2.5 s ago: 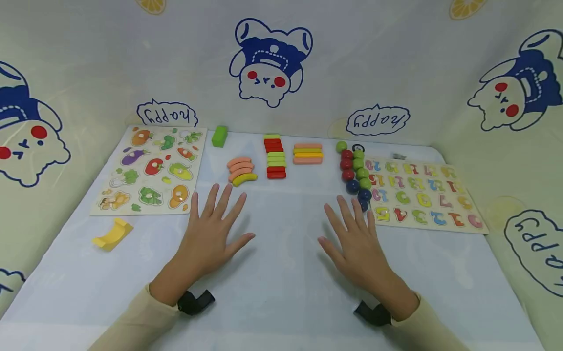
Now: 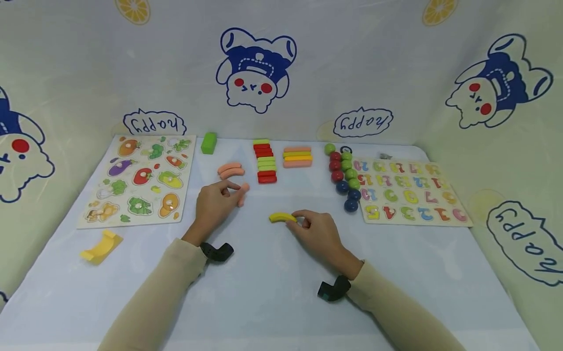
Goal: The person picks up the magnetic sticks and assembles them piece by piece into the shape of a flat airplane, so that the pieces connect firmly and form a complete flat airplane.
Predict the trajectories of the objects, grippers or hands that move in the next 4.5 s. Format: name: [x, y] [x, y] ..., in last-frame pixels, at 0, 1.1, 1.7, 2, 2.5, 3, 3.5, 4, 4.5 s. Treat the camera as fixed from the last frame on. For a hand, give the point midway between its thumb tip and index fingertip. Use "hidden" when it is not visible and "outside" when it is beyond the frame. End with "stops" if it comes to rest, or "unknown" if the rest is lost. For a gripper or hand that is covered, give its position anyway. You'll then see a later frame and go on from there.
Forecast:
yellow curved magnetic stick: [282, 216] [286, 216] [285, 223] [283, 222] [283, 215] [287, 215] [285, 220] [276, 216] [257, 207]
pink curved magnetic stick: [243, 193] [262, 210] [272, 218] [266, 212] [265, 210] [268, 216] [270, 231] [272, 248] [258, 236]
left hand: [242, 189] [267, 212] [275, 219] [271, 212] [269, 210] [270, 214] [273, 217] [274, 218] [259, 206]
right hand: [287, 221] [290, 218] [287, 221] [282, 230] [288, 217] [291, 218] [285, 223] [286, 220] [279, 199]

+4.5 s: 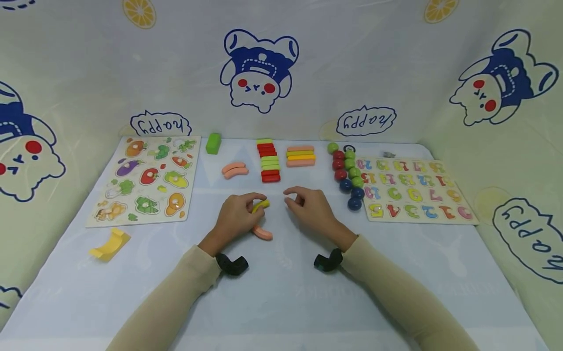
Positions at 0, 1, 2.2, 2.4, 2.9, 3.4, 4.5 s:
yellow curved magnetic stick: [260, 206] [262, 208] [262, 208] [263, 208] [263, 208] [272, 216] [270, 213]
pink curved magnetic stick: [262, 234] [260, 237] [260, 238] [260, 238] [260, 239] [263, 247] [264, 244]
short red magnetic stick: [271, 179] [270, 182] [286, 206] [284, 207] [283, 207] [286, 214] [287, 212]
left hand: [263, 204] [266, 207] [268, 209] [268, 209] [269, 210] [278, 216] [276, 212]
right hand: [283, 198] [275, 184] [290, 207] [289, 208] [288, 209] [281, 217] [284, 214]

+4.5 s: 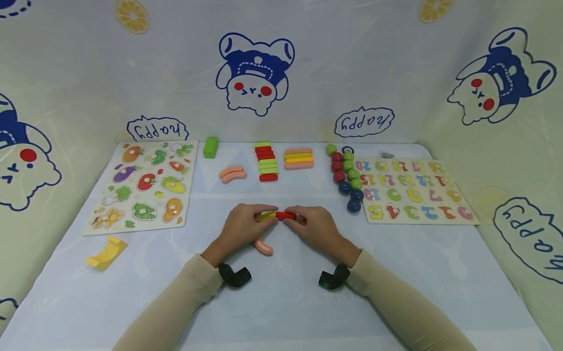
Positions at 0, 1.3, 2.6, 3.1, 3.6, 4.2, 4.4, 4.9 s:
short red magnetic stick: [269, 177] [269, 177] [269, 177] [269, 177] [269, 177] [271, 181] [283, 185] [289, 192]
dark blue magnetic ball: [354, 207] [353, 206] [297, 208] stops
right hand: [283, 218] [352, 208] [296, 209] [295, 208] [278, 179] [274, 183] [284, 188] [291, 195]

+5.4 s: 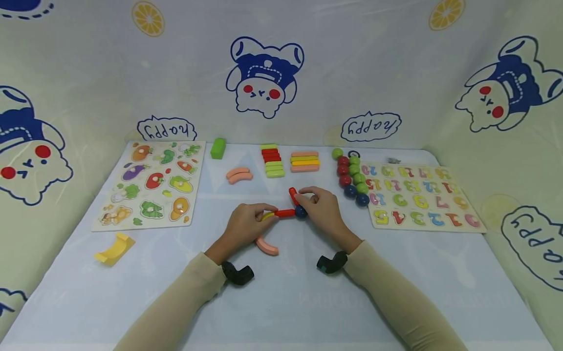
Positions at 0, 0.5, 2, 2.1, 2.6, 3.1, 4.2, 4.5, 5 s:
dark blue magnetic ball: [362, 200] [362, 200] [362, 200] [362, 200] [362, 200] [363, 201] [333, 195] [308, 187] [303, 187]
left hand: [276, 216] [276, 217] [301, 218] stops
right hand: [295, 195] [288, 194] [298, 192] [298, 192] [303, 190] [356, 197] [333, 194] [309, 187] [302, 185]

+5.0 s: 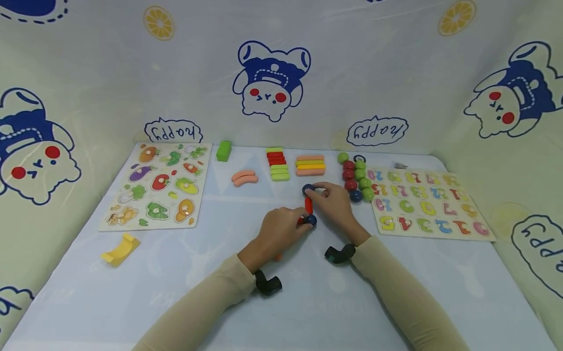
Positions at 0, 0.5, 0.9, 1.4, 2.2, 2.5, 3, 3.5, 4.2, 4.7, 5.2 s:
yellow curved magnetic stick: hidden hidden hidden hidden hidden hidden [260, 233] [262, 233] [265, 234] [262, 218] [244, 213]
pink curved magnetic stick: [278, 257] [278, 257] [278, 257] [278, 257] [278, 257] [278, 257] hidden hidden [268, 254] [254, 250] [235, 244]
short red magnetic stick: hidden hidden hidden hidden hidden hidden hidden hidden [293, 223] [280, 219] [261, 213]
short red magnetic stick: [309, 206] [309, 206] [309, 206] [309, 206] [309, 206] hidden hidden hidden [309, 208] [298, 205] [279, 199]
dark blue magnetic ball: [311, 221] [311, 220] [311, 219] [310, 221] [311, 221] [309, 220] [309, 221] [310, 222] [310, 223] [297, 221] [277, 214]
dark blue magnetic ball: [309, 190] [307, 192] [306, 192] [305, 192] [304, 192] [304, 192] [304, 192] [306, 193] [308, 194] [299, 192] [280, 186]
pink curved magnetic stick: [246, 179] [246, 179] [246, 179] [246, 179] [246, 179] [246, 179] [246, 179] [245, 179] [303, 171] [323, 190] [306, 182]
left hand: [307, 223] [307, 223] [309, 221] [310, 222] [308, 225] [307, 222] [307, 224] [307, 224] [285, 215] [265, 221] [247, 216]
right hand: [307, 189] [306, 191] [307, 191] [309, 189] [268, 179] [258, 176] [253, 177] [251, 180] [306, 169] [330, 192] [313, 182]

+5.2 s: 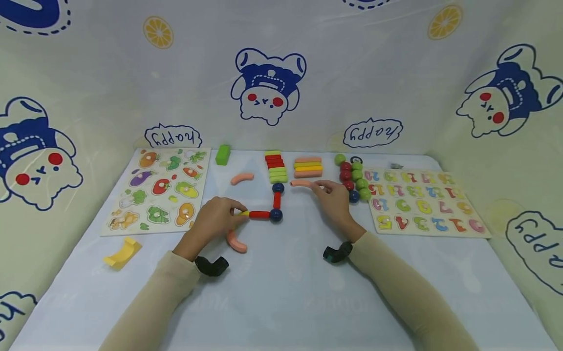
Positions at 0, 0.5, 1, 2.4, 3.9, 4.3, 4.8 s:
dark blue magnetic ball: [354, 196] [354, 196] [354, 196] [354, 197] [307, 194] stops
pink curved magnetic stick: [304, 183] [293, 180] [291, 182] [290, 185] stops
left hand: [246, 217] [255, 198] [273, 185] [285, 185] stops
right hand: [311, 183] [297, 180] [295, 181] [353, 197] [305, 194] [302, 191] [311, 174]

